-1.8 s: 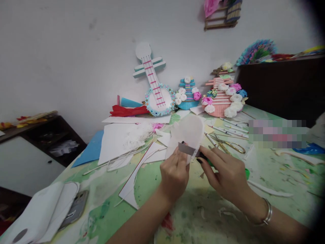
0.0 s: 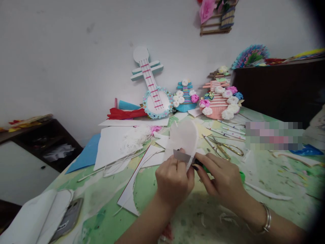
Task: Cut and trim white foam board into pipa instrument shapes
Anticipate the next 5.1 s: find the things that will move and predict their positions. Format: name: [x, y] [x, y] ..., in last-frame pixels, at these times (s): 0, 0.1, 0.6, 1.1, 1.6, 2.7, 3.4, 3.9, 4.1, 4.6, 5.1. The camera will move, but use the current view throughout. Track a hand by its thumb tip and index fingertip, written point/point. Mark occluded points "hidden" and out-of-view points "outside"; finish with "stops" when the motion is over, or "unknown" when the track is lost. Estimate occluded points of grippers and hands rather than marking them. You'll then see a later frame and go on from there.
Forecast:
white pipa-shaped foam board: [183, 140] [183, 141] [183, 141] [181, 140] [181, 142] [184, 145] [184, 145] [182, 147] stops
green utility knife: [204, 165] [204, 165] [204, 166] [209, 162] [208, 165] [211, 165] [212, 165] [210, 171] stops
left hand: [189, 163]/[186, 157] [188, 162]/[186, 158] [191, 165]/[187, 156] [190, 165]/[185, 159] [188, 165]/[185, 168] [196, 173]/[189, 164] [195, 172]/[189, 163] [199, 181]/[194, 168] [191, 172]/[188, 162] [193, 171]/[188, 162] [194, 172]/[190, 164]
right hand: [198, 166]/[193, 157] [197, 167]/[192, 158] [198, 168]/[193, 157] [203, 164]/[198, 152] [203, 167]/[196, 155] [206, 167]/[200, 155] [207, 167]/[200, 156] [206, 175]/[196, 162] stops

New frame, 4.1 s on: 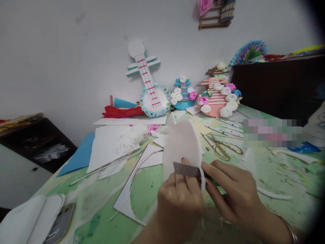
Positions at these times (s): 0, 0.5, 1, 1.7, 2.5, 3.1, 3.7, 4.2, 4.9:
green utility knife: [209, 177] [211, 176] [210, 175] [214, 170] [213, 174] [217, 172] [219, 172] [219, 172] [223, 174]
left hand: [190, 175]/[188, 164] [193, 174]/[188, 164] [194, 175]/[190, 166] [187, 171]/[182, 164] [196, 177]/[193, 179] [195, 175]/[190, 178] [197, 179]/[190, 170] [198, 180]/[192, 172] [198, 180]/[193, 174]
right hand: [206, 180]/[196, 166] [206, 179]/[197, 164] [206, 179]/[197, 164] [211, 175]/[202, 160] [210, 178]/[200, 163] [214, 176]/[203, 161] [217, 176]/[206, 160] [217, 176]/[204, 160] [221, 177]/[210, 163]

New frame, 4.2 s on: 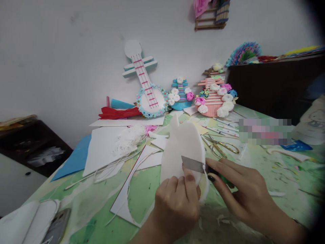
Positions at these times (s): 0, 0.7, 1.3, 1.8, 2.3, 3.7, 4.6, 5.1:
green utility knife: [216, 173] [220, 175] [225, 177] [221, 175] [223, 175] [220, 172] [212, 182] [211, 183]
left hand: [196, 182]/[190, 173] [195, 182]/[191, 175] [196, 182]/[188, 166] [194, 181]/[187, 168] [197, 182]/[190, 169] [200, 193]/[193, 169] [192, 185]/[189, 174] [192, 187]/[191, 175]
right hand: [214, 177]/[201, 162] [218, 178]/[207, 164] [221, 178]/[209, 164] [218, 177]/[206, 163] [218, 177]/[207, 163] [216, 175]/[204, 160] [207, 185]/[194, 169] [207, 186]/[195, 170]

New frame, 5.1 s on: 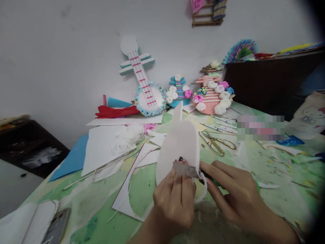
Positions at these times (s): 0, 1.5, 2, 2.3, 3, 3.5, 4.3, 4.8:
white pipa-shaped foam board: [179, 150] [181, 151] [182, 150] [181, 150] [181, 151] [183, 151] [183, 149] [182, 140]
green utility knife: [210, 178] [215, 175] [216, 173] [218, 172] [217, 170] [219, 169] [225, 168] [216, 166]
left hand: [192, 183]/[190, 171] [194, 189]/[192, 174] [192, 187]/[191, 172] [192, 187]/[191, 171] [191, 186]/[191, 172] [193, 189]/[194, 174] [186, 187]/[189, 168] [185, 162]/[187, 161]
right hand: [206, 181]/[195, 166] [211, 176]/[198, 161] [211, 174]/[199, 159] [214, 173]/[204, 158] [213, 171]/[202, 156] [214, 170]/[204, 156] [221, 169]/[211, 156] [208, 166]/[198, 154]

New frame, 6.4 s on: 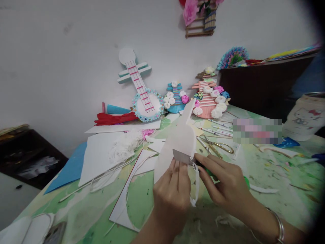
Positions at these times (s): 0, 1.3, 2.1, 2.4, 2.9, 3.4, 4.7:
green utility knife: [206, 168] [212, 163] [214, 164] [209, 170] [204, 170] [207, 166] [206, 171]
left hand: [186, 174]/[187, 166] [187, 178]/[189, 163] [189, 181]/[188, 162] [182, 170]/[182, 166] [190, 178]/[184, 169] [190, 180]/[185, 167] [188, 178]/[186, 172]
right hand: [200, 170]/[192, 157] [207, 163]/[199, 150] [209, 164]/[200, 153] [203, 171]/[193, 159] [198, 172]/[190, 160] [203, 167]/[193, 155] [203, 173]/[192, 159]

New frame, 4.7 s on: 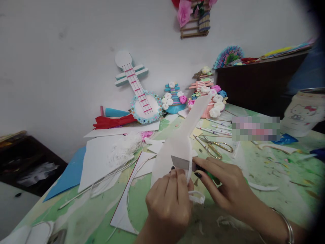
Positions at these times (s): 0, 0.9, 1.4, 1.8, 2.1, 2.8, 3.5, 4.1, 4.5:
green utility knife: [205, 172] [204, 172] [205, 170] [210, 171] [208, 170] [203, 173] [204, 171] [207, 167] [209, 161]
left hand: [187, 180]/[185, 173] [187, 182]/[183, 172] [187, 183]/[183, 171] [187, 184]/[185, 170] [187, 184]/[185, 172] [185, 175]/[183, 175] [183, 179]/[180, 171] [187, 183]/[183, 171] [188, 185]/[180, 169]
right hand: [201, 174]/[190, 161] [199, 173]/[190, 162] [202, 171]/[191, 159] [205, 172]/[195, 159] [204, 172]/[193, 159] [198, 175]/[187, 165] [200, 173]/[189, 160] [203, 168]/[192, 159] [203, 162]/[194, 153]

